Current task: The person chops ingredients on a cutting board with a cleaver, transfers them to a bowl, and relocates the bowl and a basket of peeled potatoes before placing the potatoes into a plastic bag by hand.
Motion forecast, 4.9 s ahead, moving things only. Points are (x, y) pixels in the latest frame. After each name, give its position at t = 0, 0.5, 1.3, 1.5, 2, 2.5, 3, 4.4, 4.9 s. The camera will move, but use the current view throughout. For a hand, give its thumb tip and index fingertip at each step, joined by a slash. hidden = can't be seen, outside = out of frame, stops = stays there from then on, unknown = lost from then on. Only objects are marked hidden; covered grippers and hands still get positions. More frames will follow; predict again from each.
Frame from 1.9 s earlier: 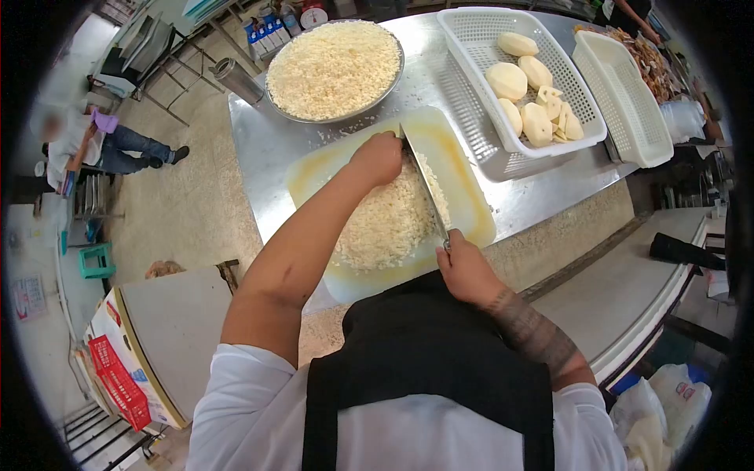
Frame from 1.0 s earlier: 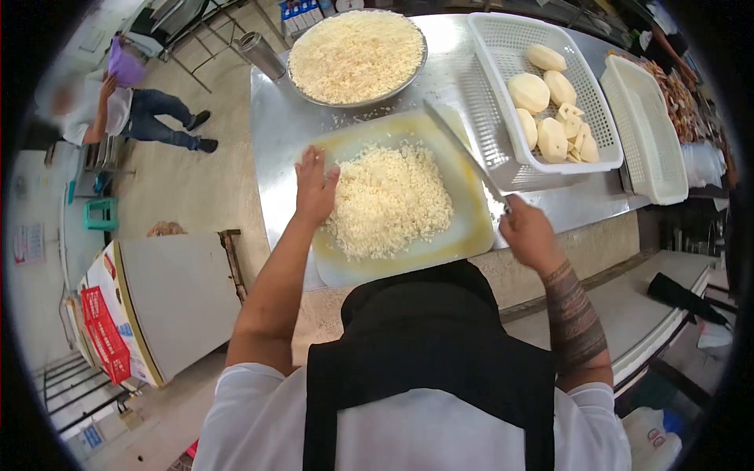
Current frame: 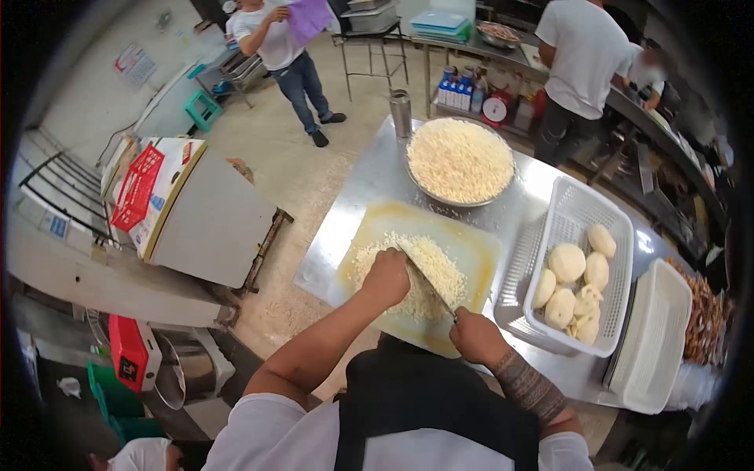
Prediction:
steel cleaver with wooden handle: (429, 287) (457, 275) (430, 268) (425, 266) (417, 273) (478, 309) (444, 284) (420, 277) (408, 291)
left hand: (399, 273)/(399, 267) (381, 236)/(371, 218) (414, 250)/(413, 246) (404, 252)/(406, 245) (388, 229)/(395, 224) (432, 190)/(416, 177) (416, 194)/(409, 177) (343, 251)/(330, 217) (449, 313)/(465, 282)
right hand: (456, 328)/(463, 323) (473, 337)/(481, 330) (442, 315)/(451, 313) (436, 320)/(445, 315) (433, 326)/(441, 322) (464, 364)/(469, 365) (441, 339)/(450, 335) (452, 334)/(462, 328) (467, 326)/(471, 322)

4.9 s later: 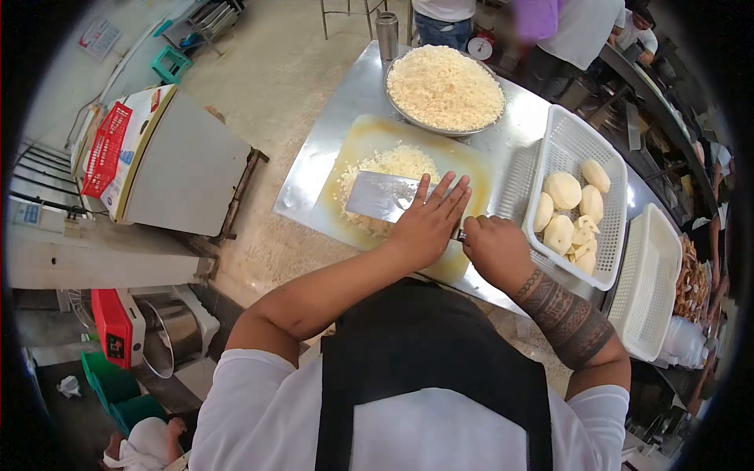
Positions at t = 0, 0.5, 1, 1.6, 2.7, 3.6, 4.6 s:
steel cleaver with wooden handle: (403, 201) (479, 226) (484, 207) (352, 201) (338, 184) (352, 185) (398, 183)
left hand: (449, 226)/(466, 190) (401, 211)/(392, 156) (388, 221)/(382, 214) (320, 191)/(316, 188) (349, 216)/(348, 217) (330, 220)/(329, 218) (334, 178)/(331, 174)
right hand: (471, 240)/(475, 235) (520, 290)/(527, 278) (486, 278)/(491, 267) (383, 240)/(388, 238) (363, 226)/(374, 224) (361, 234)/(373, 230) (412, 239)/(421, 240)

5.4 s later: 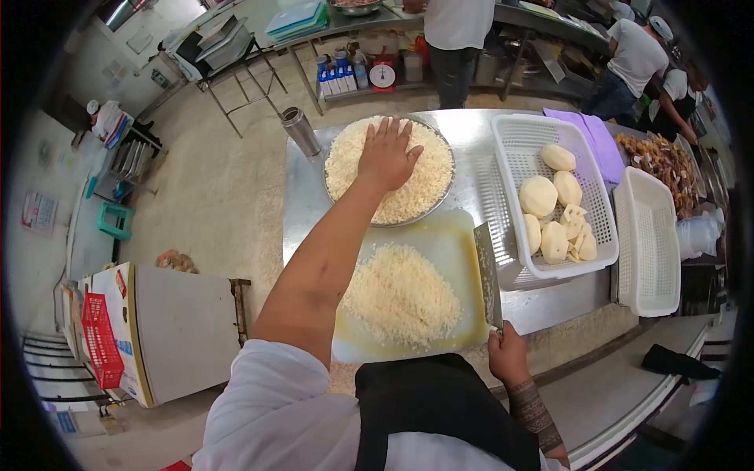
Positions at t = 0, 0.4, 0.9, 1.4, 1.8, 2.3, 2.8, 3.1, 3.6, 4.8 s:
steel cleaver with wooden handle: (489, 280) (489, 279) (486, 279) (484, 279) (479, 279) (424, 294) (431, 315) (480, 305) (412, 279) (430, 304)
pile of finely chopped potato: (401, 294) (401, 294) (401, 294) (401, 294) (401, 294) (405, 308) (420, 337) (420, 337) (409, 320) (396, 301)
left hand: (419, 149)/(407, 122) (423, 155)/(410, 128) (401, 125)/(389, 98) (398, 143)/(382, 120) (398, 171)/(402, 148) (379, 303)/(375, 277) (460, 309)/(458, 274) (409, 320)/(370, 295) (359, 326)/(328, 322) (458, 320)/(415, 299)
right hand: (492, 333)/(496, 330) (491, 332)/(495, 327) (491, 333)/(495, 326) (486, 334)/(492, 326) (487, 334)/(494, 323) (469, 330)/(471, 316) (497, 320)/(497, 314) (534, 330)/(529, 312) (461, 298)/(454, 285) (449, 342)/(450, 336)

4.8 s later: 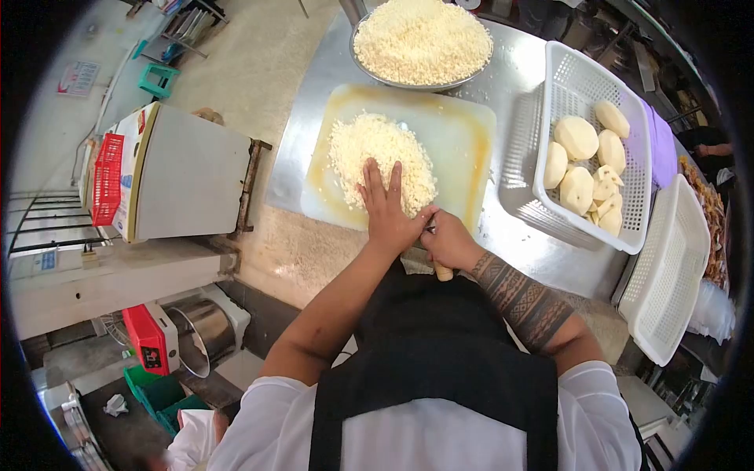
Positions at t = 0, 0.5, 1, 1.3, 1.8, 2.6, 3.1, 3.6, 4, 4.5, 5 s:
steel cleaver with wooden handle: (415, 180) (421, 153) (438, 50) (438, 108) (489, 188) (455, 169) (483, 194) (482, 199) (478, 199) (473, 185) (399, 102)
pile of finely chopped potato: (381, 165) (394, 150) (427, 42) (378, 166) stops
left hand: (437, 209)/(397, 162) (450, 196)/(412, 141) (454, 62)/(427, 13) (452, 37)/outside outside (443, 14)/outside (446, 10)/outside outside outside/(412, 3) (402, 19)/(419, 8) (361, 134)/(356, 111)
right hand: (420, 232)/(424, 228) (437, 228)/(435, 221) (441, 99)/(442, 99) (452, 162)/(453, 161) (500, 256)/(509, 258) (476, 232)/(483, 231) (484, 254)/(493, 255) (481, 256)/(488, 260) (475, 257)/(483, 262) (485, 247)/(492, 246) (452, 129)/(453, 126)

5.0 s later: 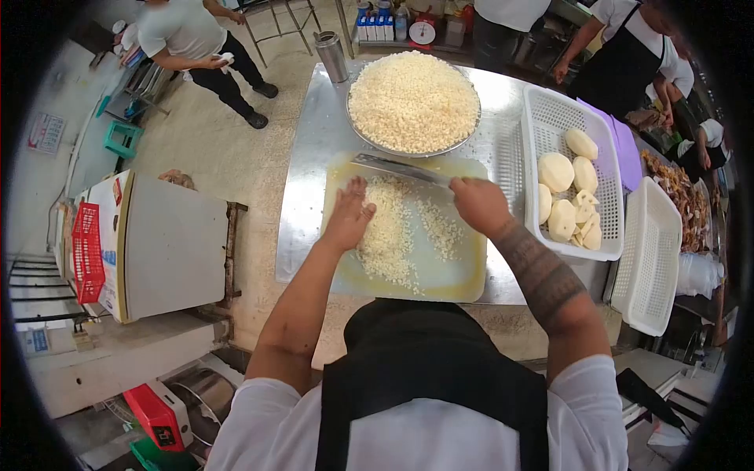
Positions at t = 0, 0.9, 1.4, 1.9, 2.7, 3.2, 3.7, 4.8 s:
steel cleaver with wooden handle: (406, 172) (498, 221) (438, 223) (480, 201) (410, 229) (500, 247) (428, 245) (443, 113)
pile of finely chopped potato: (391, 231) (391, 231) (389, 241) (399, 245) (402, 251) (400, 254) (392, 250) (419, 94)
left hand: (371, 205)/(359, 180) (353, 177)/(335, 158) (359, 182)/(368, 170) (370, 214)/(366, 189) (370, 233)/(340, 225) (427, 298)/(416, 249) (437, 273)/(395, 232) (458, 116)/(427, 72)
right hand: (459, 194)/(459, 191) (518, 268)/(520, 266) (469, 269)/(469, 265) (508, 252)/(507, 247) (456, 252)/(455, 248) (518, 286)/(514, 280) (438, 288)/(441, 286) (454, 157)/(457, 160)

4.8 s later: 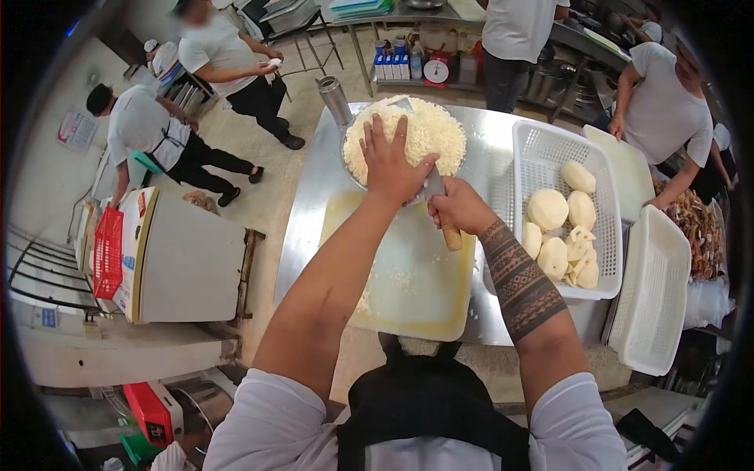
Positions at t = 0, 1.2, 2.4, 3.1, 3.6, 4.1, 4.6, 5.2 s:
steel cleaver with wooden handle: (418, 157) (424, 252) (470, 251) (387, 234) (437, 278) (462, 309) (398, 293) (362, 284)
pile of finely chopped potato: (397, 139) (358, 272) (371, 297) (348, 321) (348, 321) (348, 321) (347, 332) (330, 321)
left hand: (434, 158)/(403, 118) (354, 253)/(338, 224) (379, 281)/(369, 247) (362, 277)/(343, 256) (358, 289)/(333, 261) (388, 338)/(374, 282) (394, 329)/(367, 278) (385, 310)/(348, 273)
right hand: (429, 199)/(433, 201) (469, 288)/(472, 285) (488, 297)/(491, 292) (432, 261)/(431, 255) (456, 324)/(457, 322) (462, 353)/(463, 345) (400, 336)/(405, 333) (369, 333)/(372, 328)

